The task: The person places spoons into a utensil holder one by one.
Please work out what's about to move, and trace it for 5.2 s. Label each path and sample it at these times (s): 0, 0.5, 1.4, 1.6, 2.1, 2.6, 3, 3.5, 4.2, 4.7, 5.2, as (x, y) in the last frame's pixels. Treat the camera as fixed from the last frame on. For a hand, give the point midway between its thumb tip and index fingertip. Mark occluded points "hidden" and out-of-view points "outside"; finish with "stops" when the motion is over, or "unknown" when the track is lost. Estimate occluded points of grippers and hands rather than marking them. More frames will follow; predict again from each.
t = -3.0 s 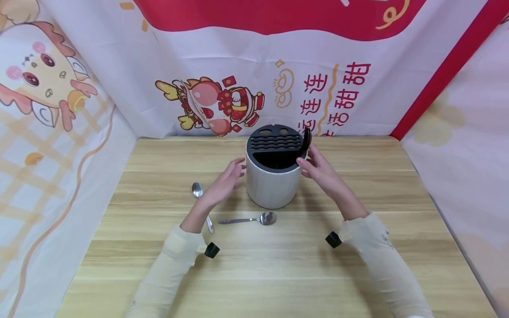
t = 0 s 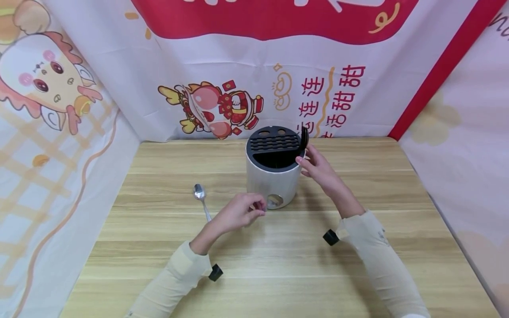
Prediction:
metal spoon: (266, 204) (260, 199) (254, 187) (254, 184) (252, 170) (255, 155) (264, 144) (275, 136) (288, 134) stops
left hand: (262, 212) (258, 205) (254, 188) (253, 186) (251, 173) (254, 158) (262, 146) (274, 137) (285, 139) stops

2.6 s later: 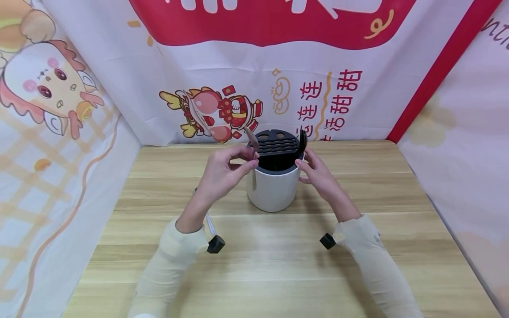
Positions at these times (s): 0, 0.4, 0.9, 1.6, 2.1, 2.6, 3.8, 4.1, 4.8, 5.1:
metal spoon: (254, 157) (263, 146) (274, 139) (286, 136) (287, 137) (287, 140) (293, 149) hidden hidden hidden
left hand: (253, 160) (262, 148) (273, 140) (284, 142) (285, 143) (286, 141) (286, 148) (286, 152) (267, 147) (238, 158)

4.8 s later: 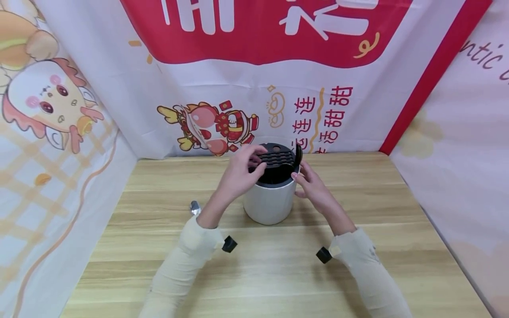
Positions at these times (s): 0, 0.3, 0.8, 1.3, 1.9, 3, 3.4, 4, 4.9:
metal spoon: (196, 210) (196, 210) (196, 210) (201, 225) (206, 227) (215, 218) (216, 214) (215, 207) (225, 200)
left hand: (262, 159) (235, 170) (202, 200) (197, 206) (201, 206) (211, 193) (213, 189) (212, 184) (222, 177)

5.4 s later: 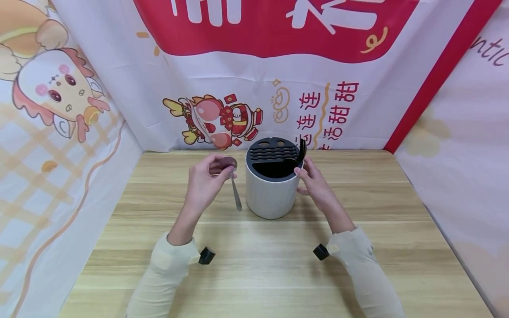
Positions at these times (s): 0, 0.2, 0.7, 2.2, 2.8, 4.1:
metal spoon: (234, 183) (238, 179) (249, 168) (278, 150) (283, 156) (286, 160)
left hand: (229, 164) (232, 159) (241, 149) (273, 136) (283, 147) (282, 161)

